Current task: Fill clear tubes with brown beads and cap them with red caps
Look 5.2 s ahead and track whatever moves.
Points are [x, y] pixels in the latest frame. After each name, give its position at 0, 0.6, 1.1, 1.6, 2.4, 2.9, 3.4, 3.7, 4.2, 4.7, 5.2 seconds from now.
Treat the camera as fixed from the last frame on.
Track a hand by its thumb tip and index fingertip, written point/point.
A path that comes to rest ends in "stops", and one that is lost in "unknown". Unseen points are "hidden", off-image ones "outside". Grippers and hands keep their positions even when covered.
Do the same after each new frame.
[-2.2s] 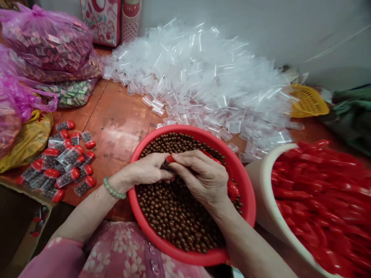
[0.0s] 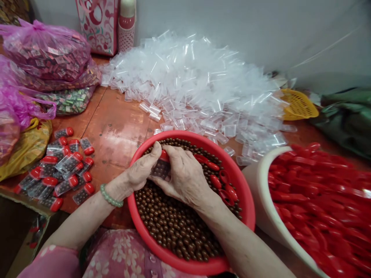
clear tube of brown beads: [161, 168] [159, 165] [170, 174] [118, 167] [57, 159] stops
red cap: [163, 155] [162, 153] [171, 161] [121, 157] [62, 151] stops
clear tube of brown beads: hidden hidden hidden hidden [178, 161] [170, 167] [166, 159] [173, 164] [172, 167] [170, 169] [178, 182]
red cap: hidden hidden hidden hidden hidden hidden hidden hidden [209, 175] [185, 172] [206, 191]
left hand: [162, 142]/[181, 156] [158, 140]/[170, 158] [167, 153]/[173, 167] unknown
right hand: [150, 173]/[159, 148] [150, 172]/[159, 143] [161, 177]/[166, 154] [175, 164]/[173, 150] [177, 164]/[171, 156] [178, 172]/[171, 164] [189, 165]/[184, 154] [212, 169]/[205, 164] [209, 181]/[203, 175] [185, 179]/[173, 178] [194, 172]/[180, 180]

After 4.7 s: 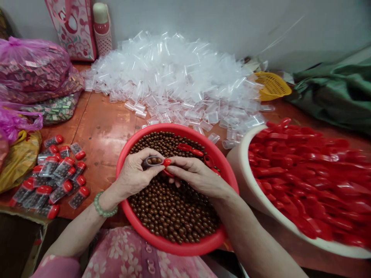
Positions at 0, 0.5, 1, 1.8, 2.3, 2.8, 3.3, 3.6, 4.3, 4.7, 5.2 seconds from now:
clear tube of brown beads: [153, 161] [163, 173] [154, 164] [153, 164] [156, 164] [147, 160] [148, 163] [146, 160] [145, 159] stops
red cap: [168, 163] [186, 177] [169, 168] [163, 157] [165, 163] [159, 159] [153, 150] [152, 151] [149, 144] [147, 144] [145, 145]
left hand: [166, 166]/[165, 163] [163, 173]/[169, 178] [168, 170]/[165, 165] [161, 163]/[164, 161] [166, 167]/[164, 161] [160, 162]/[157, 163] [166, 176]/[163, 163] [164, 175]/[159, 165] [130, 130]/[156, 157] [133, 131]/[153, 156] [132, 132]/[151, 155]
right hand: [167, 169]/[159, 170] [172, 161]/[164, 171] [159, 151]/[162, 158] [162, 151]/[154, 150] [160, 149]/[164, 142] [159, 164]/[150, 155] [154, 153]/[151, 144] [151, 153]/[148, 146] [146, 146]/[146, 140] [144, 147]/[145, 143] [143, 148]/[145, 143]

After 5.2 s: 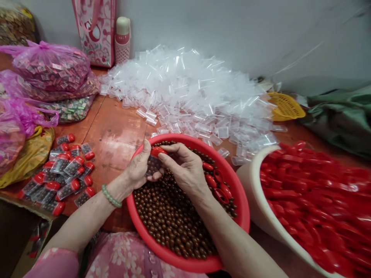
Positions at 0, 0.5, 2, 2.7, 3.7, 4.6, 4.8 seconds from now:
clear tube of brown beads: [153, 164] [154, 167] [157, 173] [140, 177] [82, 158] stops
red cap: [158, 152] [156, 155] [162, 158] [142, 167] [91, 158] stops
left hand: [148, 138]/[164, 163] [146, 138]/[161, 165] [162, 155]/[167, 172] [144, 161]/[148, 162] [146, 123]/[154, 114] [142, 146]/[143, 144] [136, 147]/[138, 145]
right hand: [159, 155]/[160, 150] [152, 172]/[155, 155] [151, 178]/[156, 150] [150, 182]/[148, 156] [184, 158]/[183, 157] [161, 167]/[169, 165] [149, 172]/[156, 171]

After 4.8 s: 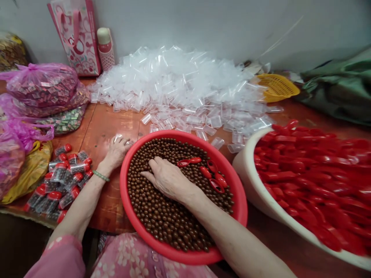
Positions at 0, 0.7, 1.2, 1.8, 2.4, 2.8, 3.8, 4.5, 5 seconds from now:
clear plastic tube: hidden [151, 164] [165, 156] [164, 162] [164, 169] [159, 166] [160, 160] [156, 160] [153, 158]
red cap: hidden hidden hidden hidden hidden hidden [182, 156] [172, 162] [164, 152]
left hand: [130, 150]/[133, 147] [152, 169]/[151, 155] [145, 153]/[144, 140] [149, 152]/[156, 146] [164, 181]/[168, 158] [165, 173]/[167, 159] [167, 173]/[167, 159] [168, 173]/[165, 158] [164, 170]/[163, 157]
right hand: [143, 172]/[151, 170] [155, 171]/[143, 152] [161, 161]/[157, 156] [154, 180]/[143, 171] [166, 182]/[153, 165] [165, 173]/[156, 159] [191, 162]/[185, 160] [177, 165]/[173, 164] [162, 155]/[164, 152]

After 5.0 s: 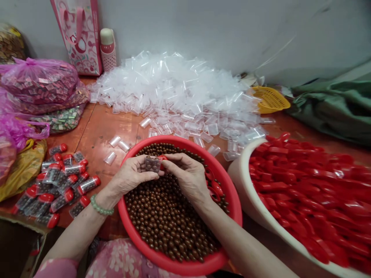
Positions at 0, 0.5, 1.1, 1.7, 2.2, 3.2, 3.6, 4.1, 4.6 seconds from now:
red cap: [163, 158] [170, 152] [161, 147] [158, 152] [160, 153] [157, 153] [160, 153] [170, 155] [162, 150]
left hand: [163, 177]/[162, 163] [160, 176]/[162, 158] [160, 174]/[164, 160] [161, 172]/[164, 165] [159, 169]/[161, 162] [163, 172]/[163, 164] [160, 170]/[161, 162] [158, 168]/[160, 159] [158, 166]/[158, 159]
right hand: [161, 161]/[163, 158] [171, 152]/[171, 145] [163, 148]/[163, 142] [160, 153]/[157, 147] [163, 153]/[159, 148] [161, 155]/[156, 151] [164, 156]/[160, 150] [173, 156]/[168, 151] [165, 151]/[164, 144]

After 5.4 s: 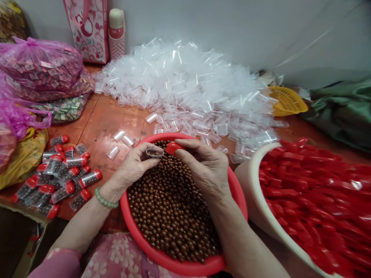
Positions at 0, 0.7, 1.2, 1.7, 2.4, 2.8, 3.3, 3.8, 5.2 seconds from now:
clear plastic tube: [154, 153] [157, 155] [158, 158] [160, 162] [158, 158] [158, 160] [159, 161] [159, 159] [152, 155]
red cap: [173, 148] [172, 147] [168, 149] [165, 150] [177, 151] [166, 150] [174, 158] [165, 149] [156, 146]
left hand: [164, 163]/[164, 155] [166, 165]/[167, 157] [167, 165]/[170, 158] [168, 177]/[171, 159] [167, 170]/[167, 158] [168, 169]/[167, 158] [165, 169]/[168, 164] [168, 167]/[166, 158] [159, 158]/[161, 158]
right hand: [176, 151]/[175, 142] [175, 151]/[175, 142] [172, 152]/[171, 143] [169, 153]/[165, 147] [179, 152]/[176, 147] [170, 152]/[167, 147] [179, 161]/[171, 158] [169, 150]/[167, 143] [144, 166]/[156, 140]

